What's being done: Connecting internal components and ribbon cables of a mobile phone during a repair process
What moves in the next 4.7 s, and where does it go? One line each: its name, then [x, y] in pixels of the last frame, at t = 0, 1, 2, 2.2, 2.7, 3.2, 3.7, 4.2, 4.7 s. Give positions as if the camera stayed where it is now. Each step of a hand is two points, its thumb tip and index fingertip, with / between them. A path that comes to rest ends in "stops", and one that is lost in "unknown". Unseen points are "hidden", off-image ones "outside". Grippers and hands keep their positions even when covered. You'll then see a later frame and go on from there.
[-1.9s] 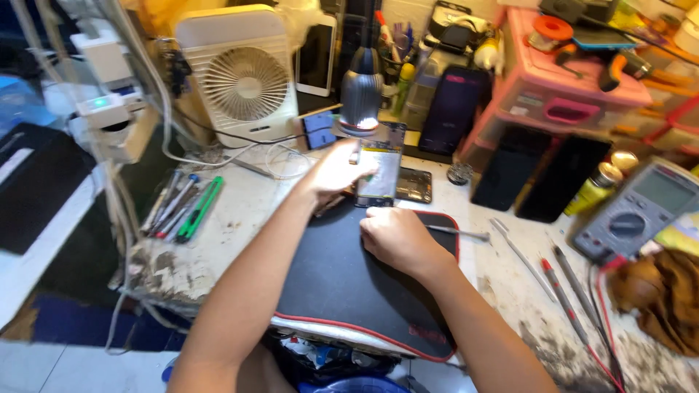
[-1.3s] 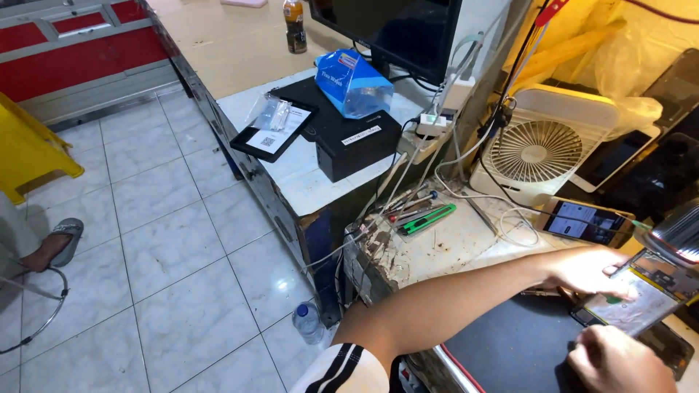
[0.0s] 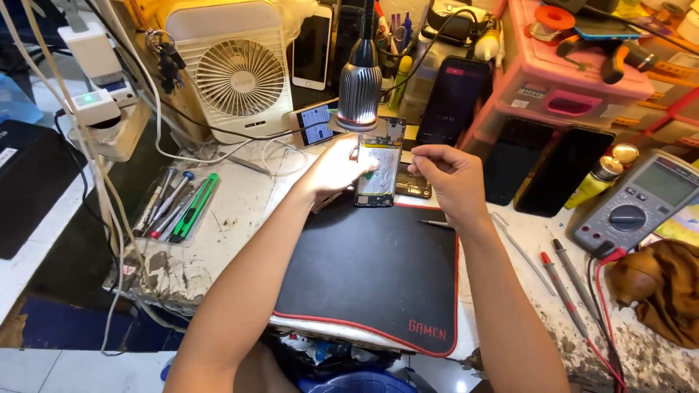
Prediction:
opened smartphone with exposed battery: [379, 164] [380, 170] [385, 169] [388, 172] [387, 181] [367, 198] stops
left hand: [371, 172]/[374, 157] [377, 169]/[368, 169] [381, 172]/[376, 164] [406, 165]/[393, 157] [409, 165]/[394, 161] [382, 181]/[382, 169] [382, 185]/[381, 173] stops
right hand: [415, 161]/[414, 149] [539, 99]/[544, 96] [409, 157]/[404, 138] [411, 163]/[407, 142] [408, 166]/[401, 149] [388, 185]/[379, 180] [390, 189]/[387, 187] stops

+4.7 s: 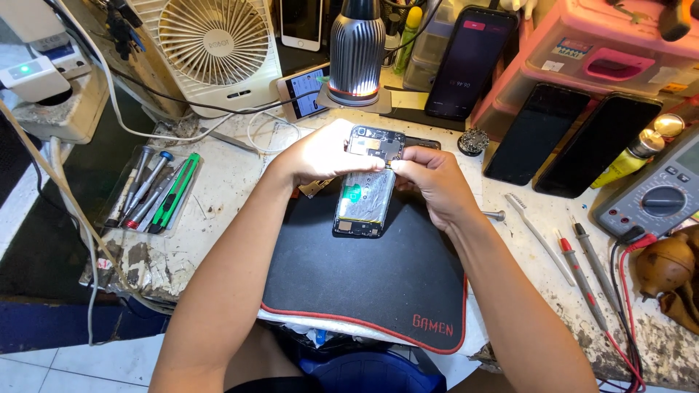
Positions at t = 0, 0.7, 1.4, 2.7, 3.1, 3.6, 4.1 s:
left hand: [388, 168]/[387, 151] [388, 168]/[385, 152] [386, 168]/[384, 155] [390, 163]/[389, 149] [394, 160]/[394, 149] [394, 159]/[393, 146] [404, 160]/[398, 154]
right hand: [391, 169]/[390, 169] [391, 171]/[390, 173] [393, 170]/[392, 172] [389, 163]/[383, 161] [388, 155]/[383, 153] [389, 154]/[383, 149] [397, 157]/[391, 146]

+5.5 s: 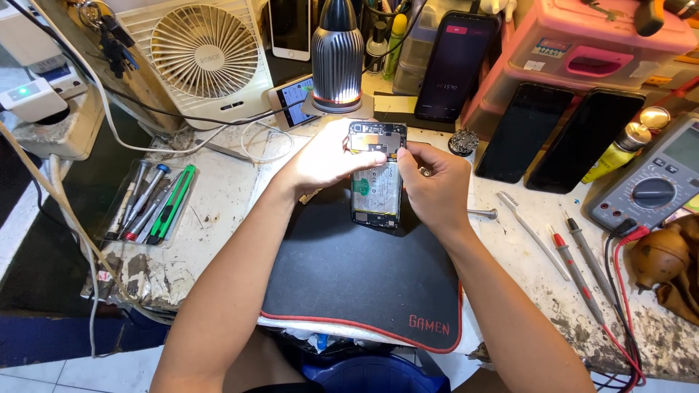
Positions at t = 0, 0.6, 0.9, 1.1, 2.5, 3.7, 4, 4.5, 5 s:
right hand: [401, 154]/[392, 149] [407, 159]/[396, 157] [403, 155]/[394, 154] [401, 153]/[392, 153] [399, 152]/[405, 130] stops

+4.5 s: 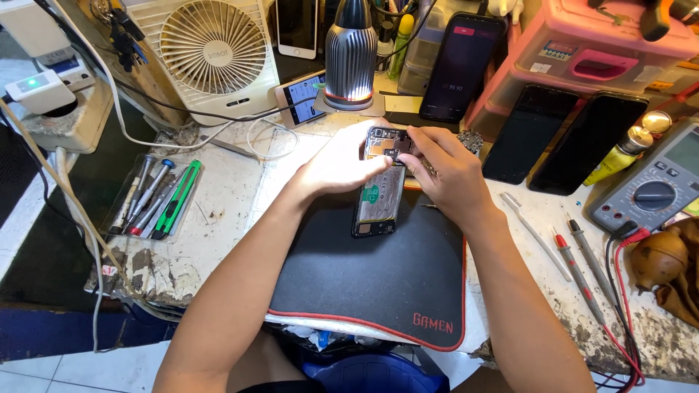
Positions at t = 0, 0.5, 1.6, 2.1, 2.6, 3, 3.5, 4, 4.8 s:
right hand: [405, 153]/[408, 132] [404, 155]/[407, 130] [400, 157]/[407, 123] [403, 161]/[397, 156] [412, 162]/[398, 159] [429, 167]/[407, 163] [413, 162]/[412, 147] [418, 164]/[412, 159] [417, 168]/[411, 160]

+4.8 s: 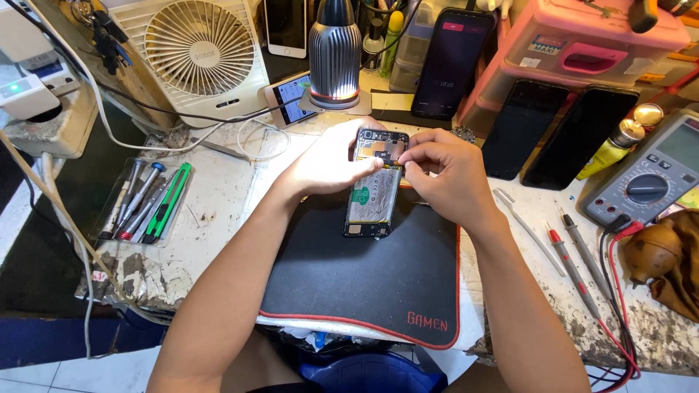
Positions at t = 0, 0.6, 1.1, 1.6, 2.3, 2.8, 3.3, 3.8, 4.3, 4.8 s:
opened smartphone with exposed battery: [375, 183] [377, 185] [377, 186] [374, 183] [373, 183] [378, 185] [377, 185] [382, 187] [381, 188] [389, 172]
left hand: [383, 158]/[388, 130] [382, 161]/[386, 132] [383, 160]/[388, 135] [381, 155]/[384, 128] [382, 158]/[385, 132] [392, 161]/[395, 129] [387, 159]/[388, 129] [394, 167]/[397, 132] [393, 169]/[400, 131] [391, 149]/[395, 122]
right hand: [408, 166]/[402, 158] [410, 167]/[403, 162] [412, 167]/[404, 163] [435, 152]/[432, 193] [407, 181]/[427, 202] [436, 168]/[440, 197] [425, 172]/[430, 199] [439, 161]/[442, 195] [459, 155]/[455, 189] [432, 145]/[424, 147]

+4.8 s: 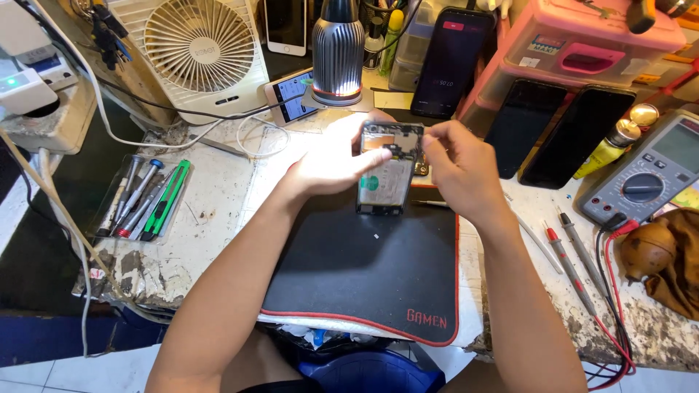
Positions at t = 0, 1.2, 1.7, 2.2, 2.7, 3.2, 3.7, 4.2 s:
opened smartphone with exposed battery: [388, 169] [380, 164] [380, 164] [380, 164] [380, 164] [380, 163] [375, 162] [368, 162]
left hand: [390, 145]/[394, 119] [378, 143]/[375, 119] [382, 141]/[377, 114] [380, 141]/[374, 114] [385, 140]/[378, 115] [379, 140]/[372, 119] [367, 139]/[358, 128] [359, 128]/[353, 113]
right hand: [431, 142]/[422, 144] [404, 147]/[402, 146] [408, 144]/[403, 146] [403, 145]/[402, 145] [409, 146]/[405, 146] [415, 145]/[412, 144] [435, 155]/[427, 168] [382, 189]/[396, 198]

